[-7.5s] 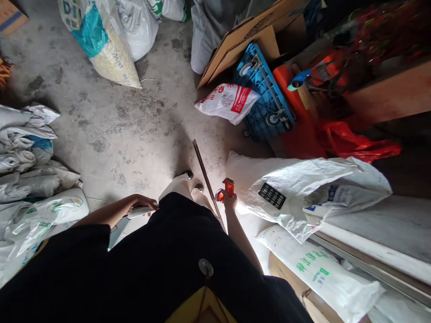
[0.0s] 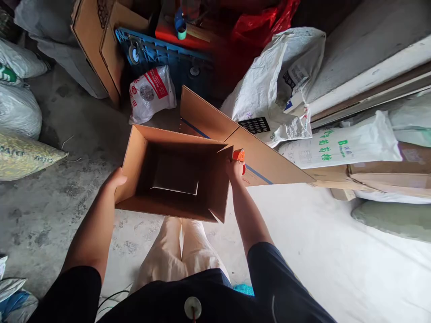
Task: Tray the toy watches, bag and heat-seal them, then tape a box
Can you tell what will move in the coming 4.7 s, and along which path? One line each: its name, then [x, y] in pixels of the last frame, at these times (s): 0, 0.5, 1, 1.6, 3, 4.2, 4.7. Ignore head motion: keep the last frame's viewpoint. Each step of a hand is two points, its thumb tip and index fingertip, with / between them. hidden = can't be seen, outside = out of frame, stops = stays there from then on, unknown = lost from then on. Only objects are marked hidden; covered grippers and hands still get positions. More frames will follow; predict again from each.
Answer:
orange tape dispenser: [239, 160] [208, 167] [200, 146] [189, 119] hidden [161, 174] [159, 174]
right hand: [227, 159]/[228, 163] [194, 170]/[201, 166] unknown

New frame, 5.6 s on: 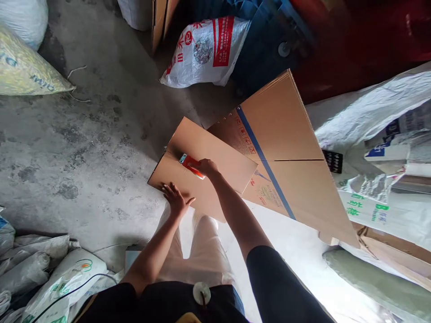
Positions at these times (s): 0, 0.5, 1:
orange tape dispenser: [193, 165] [191, 164] [214, 179]
brown cardboard box with blue stripe: [201, 169] [205, 169] [210, 169]
right hand: [188, 164]/[197, 169] [186, 163]/[194, 164] [210, 181]/[218, 186]

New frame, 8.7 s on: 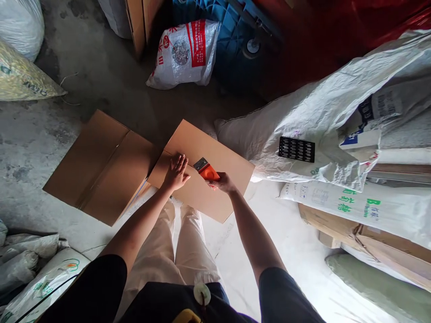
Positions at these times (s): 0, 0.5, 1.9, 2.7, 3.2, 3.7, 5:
orange tape dispenser: [207, 171] [198, 171] [199, 172] [198, 174] [198, 174] [194, 174] [194, 169]
brown cardboard box with blue stripe: [101, 168] [101, 168] [94, 162] [84, 181] [87, 170] stops
left hand: [189, 176]/[188, 159] [180, 158]/[186, 158] [140, 170]/[138, 153] [121, 180]/[105, 171] [189, 161]/[190, 166] [174, 159]/[176, 162] unknown
right hand: [204, 182]/[213, 183] [196, 179]/[207, 178] [197, 181]/[206, 181] unknown

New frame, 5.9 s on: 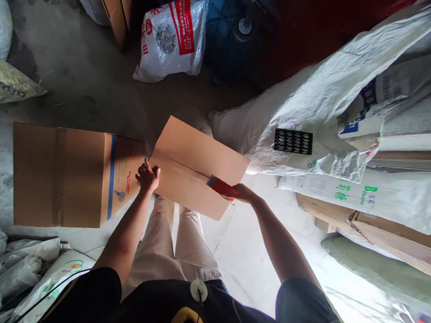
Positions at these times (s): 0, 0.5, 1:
orange tape dispenser: [236, 196] [266, 213] [283, 222]

